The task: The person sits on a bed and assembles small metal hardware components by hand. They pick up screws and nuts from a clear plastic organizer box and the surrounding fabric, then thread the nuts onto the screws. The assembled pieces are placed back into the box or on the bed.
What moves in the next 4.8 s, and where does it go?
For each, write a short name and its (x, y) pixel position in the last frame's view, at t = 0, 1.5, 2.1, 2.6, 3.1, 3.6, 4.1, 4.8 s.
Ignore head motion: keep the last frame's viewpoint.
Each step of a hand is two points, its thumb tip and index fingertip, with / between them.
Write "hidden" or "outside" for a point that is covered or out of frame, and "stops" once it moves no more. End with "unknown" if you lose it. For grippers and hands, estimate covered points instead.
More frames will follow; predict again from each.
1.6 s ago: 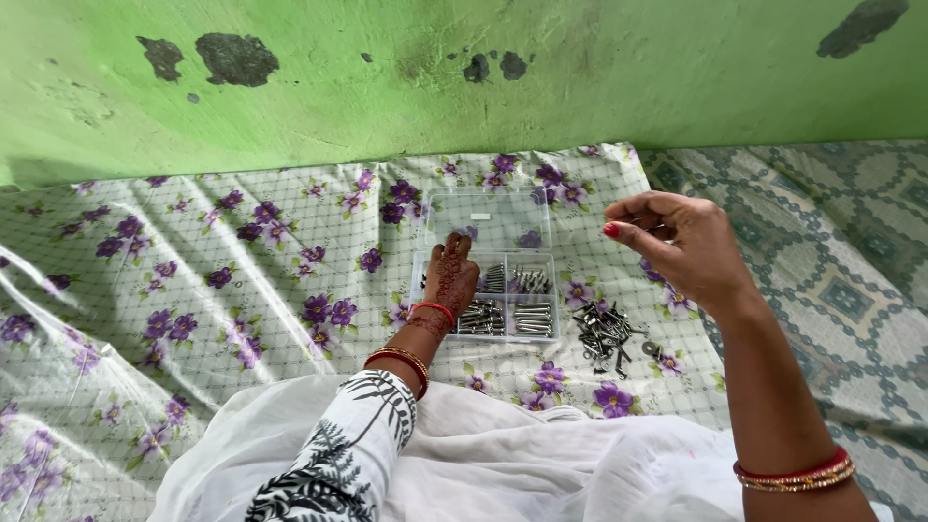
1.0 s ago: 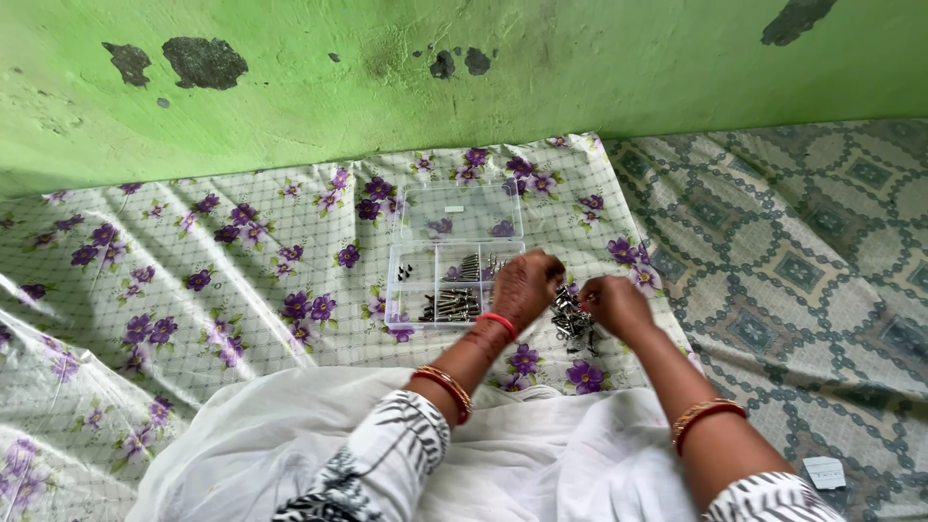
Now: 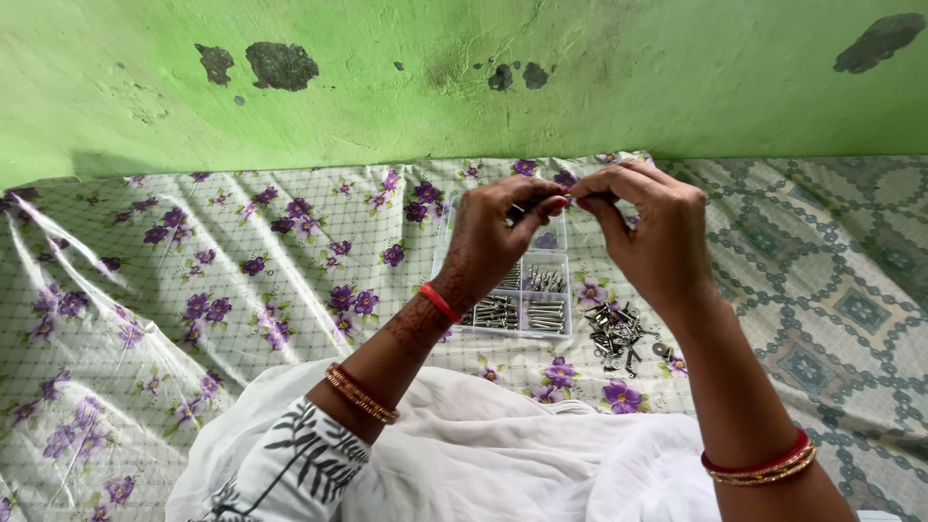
small metal screw: (518, 210) (516, 234) (515, 232) (520, 238) hidden hidden hidden hidden
small metal nut: (570, 197) (521, 232) (520, 231) hidden hidden hidden hidden hidden
left hand: (557, 206)/(560, 193) (512, 241)/(510, 227) (508, 241)/(507, 225) (507, 246)/(510, 235) (479, 278)/(475, 281) (492, 271)/(483, 287) (492, 269)/(492, 260) (517, 280)/(514, 275)
right hand: (581, 191)/(577, 184) (527, 233)/(532, 222) (523, 236)/(528, 225) (529, 239)/(536, 213) (593, 211)/(595, 190) (608, 231)/(609, 216) (633, 320)/(625, 311) (627, 331)/(626, 322)

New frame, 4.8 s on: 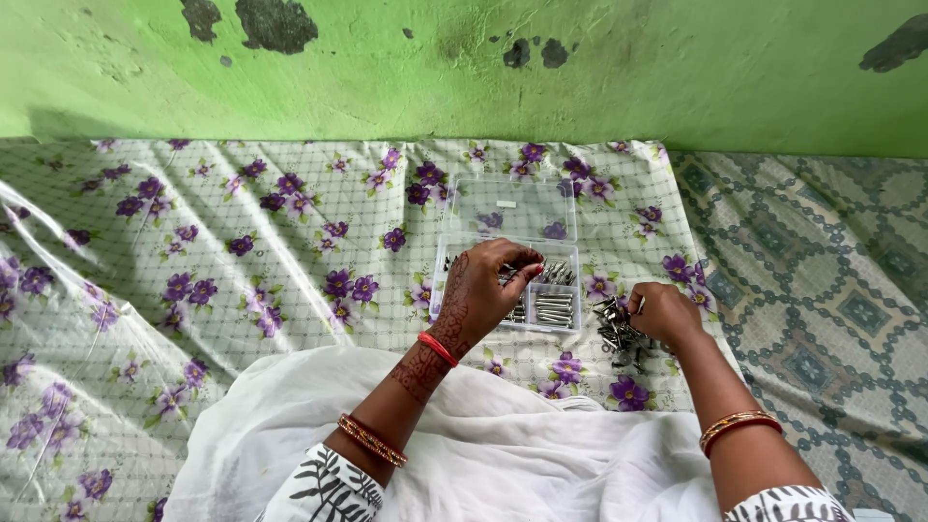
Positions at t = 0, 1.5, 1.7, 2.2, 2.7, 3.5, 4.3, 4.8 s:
small metal screw: (510, 271) (540, 241) (541, 239) (539, 238) (542, 241) (545, 240) (543, 236) hidden
left hand: (539, 270)/(535, 265) (535, 247)/(535, 233) (533, 250)/(533, 235) (533, 249)/(535, 233) (537, 252)/(538, 240) (531, 241)/(535, 237) (532, 245)/(532, 239) (490, 264)/(494, 265)
right hand: (635, 324)/(634, 314) (555, 243)/(554, 231) (554, 242)/(555, 230) (553, 242)/(554, 230) (553, 243)/(553, 232) (557, 241)/(555, 230) (571, 229)/(572, 212) (651, 194)/(650, 179)

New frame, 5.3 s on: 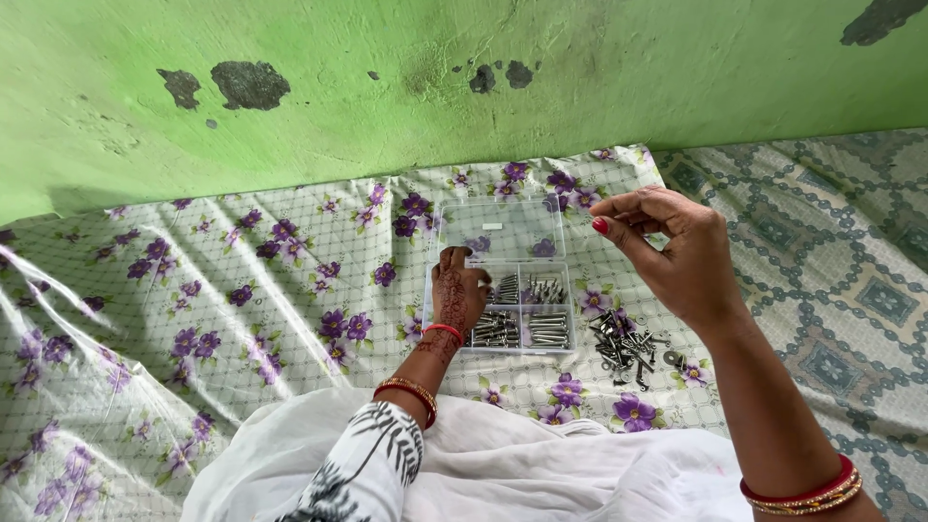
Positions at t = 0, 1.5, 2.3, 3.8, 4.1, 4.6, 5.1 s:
small dark metal fastener: hidden (659, 295) (645, 300) (581, 280) (517, 270) (455, 264) (479, 274)
small metal screw: hidden hidden hidden (556, 286) (493, 279) (395, 269) (375, 268)
left hand: (485, 287)/(487, 284) (540, 260)/(614, 263) (638, 309)/(639, 298) (571, 283)/(577, 265) (507, 276)/(505, 264) (414, 261)/(410, 257) (394, 248)/(390, 247)
right hand: (603, 225)/(601, 213) (667, 298)/(658, 290) (653, 293)/(647, 284) (595, 291)/(588, 278) (523, 277)/(519, 266) (458, 263)/(456, 257) (478, 274)/(479, 274)

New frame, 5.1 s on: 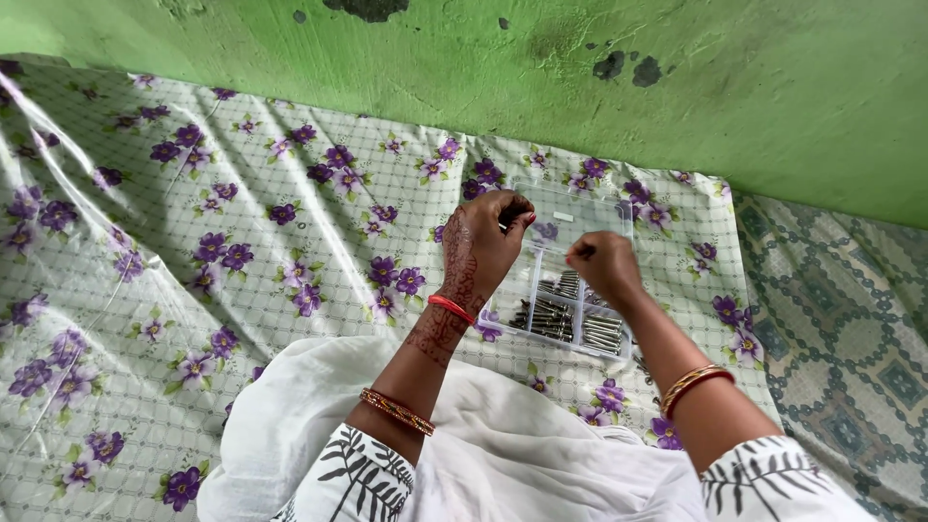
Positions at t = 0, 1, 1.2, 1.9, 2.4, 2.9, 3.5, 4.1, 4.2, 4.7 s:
small metal screw: (505, 226) (519, 238) (519, 238) (518, 238) (544, 258) (575, 284) (602, 290) hidden hidden hidden
small metal nut: hidden hidden hidden hidden (694, 374) (683, 319) (646, 288) stops
left hand: (534, 211)/(527, 210) (546, 225)/(536, 221) (545, 227)/(537, 224) (550, 228)/(542, 227) (576, 250)/(570, 251) (611, 282)/(605, 274) (630, 290)/(633, 279) stops
right hand: (569, 257)/(570, 258) (556, 280)/(557, 280) (556, 279)/(558, 280) (551, 272)/(551, 267) (703, 386)/(697, 378) (690, 320)/(690, 314) (656, 292)/(654, 280) stops

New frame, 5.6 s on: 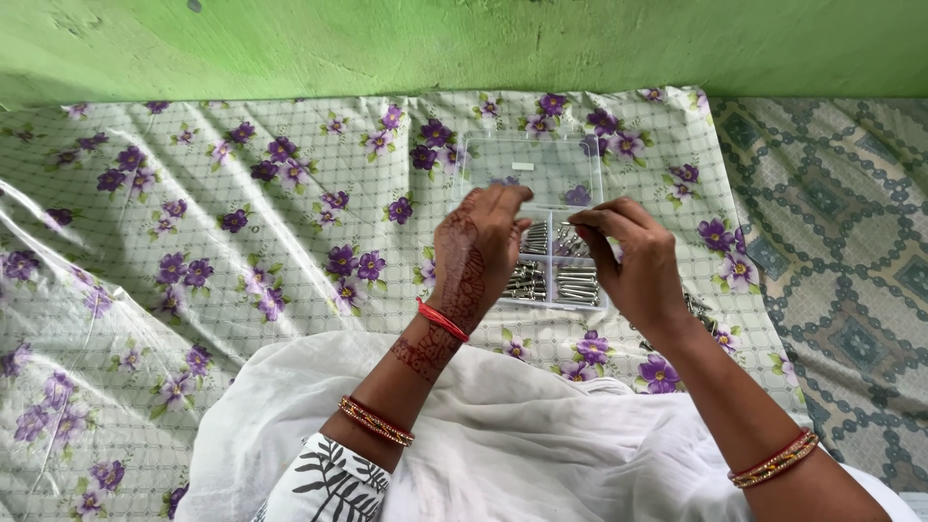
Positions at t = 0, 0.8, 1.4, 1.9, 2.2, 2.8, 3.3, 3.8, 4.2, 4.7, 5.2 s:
small metal screw: hidden (457, 179) (460, 181) (461, 181) (466, 181) (466, 181) (474, 195) (529, 231) (551, 247) (565, 245) (571, 234)
small metal nut: hidden hidden hidden hidden hidden hidden hidden (672, 317) (641, 293) (576, 243) (577, 234)
left hand: (528, 218)/(526, 199) (470, 172)/(458, 170) (473, 174)/(460, 177) (475, 173)/(461, 178) (477, 176)/(463, 180) (481, 177)/(464, 182) (493, 186)/(476, 193) (548, 229)/(534, 226) (570, 250)/(553, 239) (560, 248)/(568, 236) (568, 244)/(564, 235)
right hand: (584, 225)/(572, 217) (520, 237)/(511, 234) (517, 237)/(519, 238) (534, 230)/(524, 239) (540, 228)/(531, 240) (540, 227)/(512, 237) (587, 202)/(565, 194) (679, 320)/(677, 314) (655, 269)/(655, 273) (586, 246)/(581, 232) (588, 242)/(585, 228)

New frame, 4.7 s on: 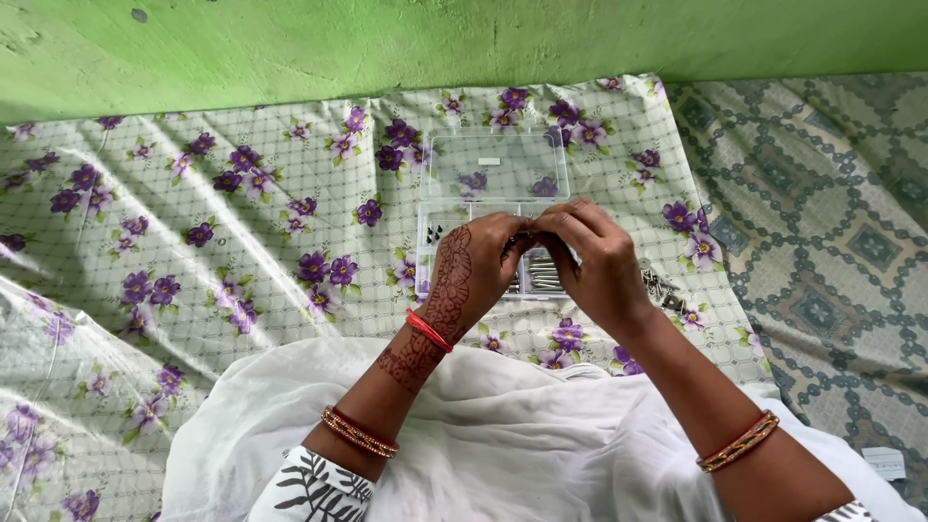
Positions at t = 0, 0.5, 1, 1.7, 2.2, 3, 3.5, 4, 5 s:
left hand: (520, 240)/(527, 228) (526, 235)/(522, 227) (520, 235)/(518, 227) (518, 239)/(520, 228) (524, 236)/(521, 225) (467, 221)/(469, 217) (473, 211)/(474, 208) (477, 228)/(478, 232) (510, 246)/(505, 238)
right hand: (542, 236)/(536, 223) (545, 232)/(540, 219) (543, 236)/(539, 223) (539, 239)/(537, 223) (541, 238)/(538, 223) (609, 190)/(609, 170) (610, 189)/(608, 178) (647, 195)/(647, 184) (631, 279)/(631, 274)

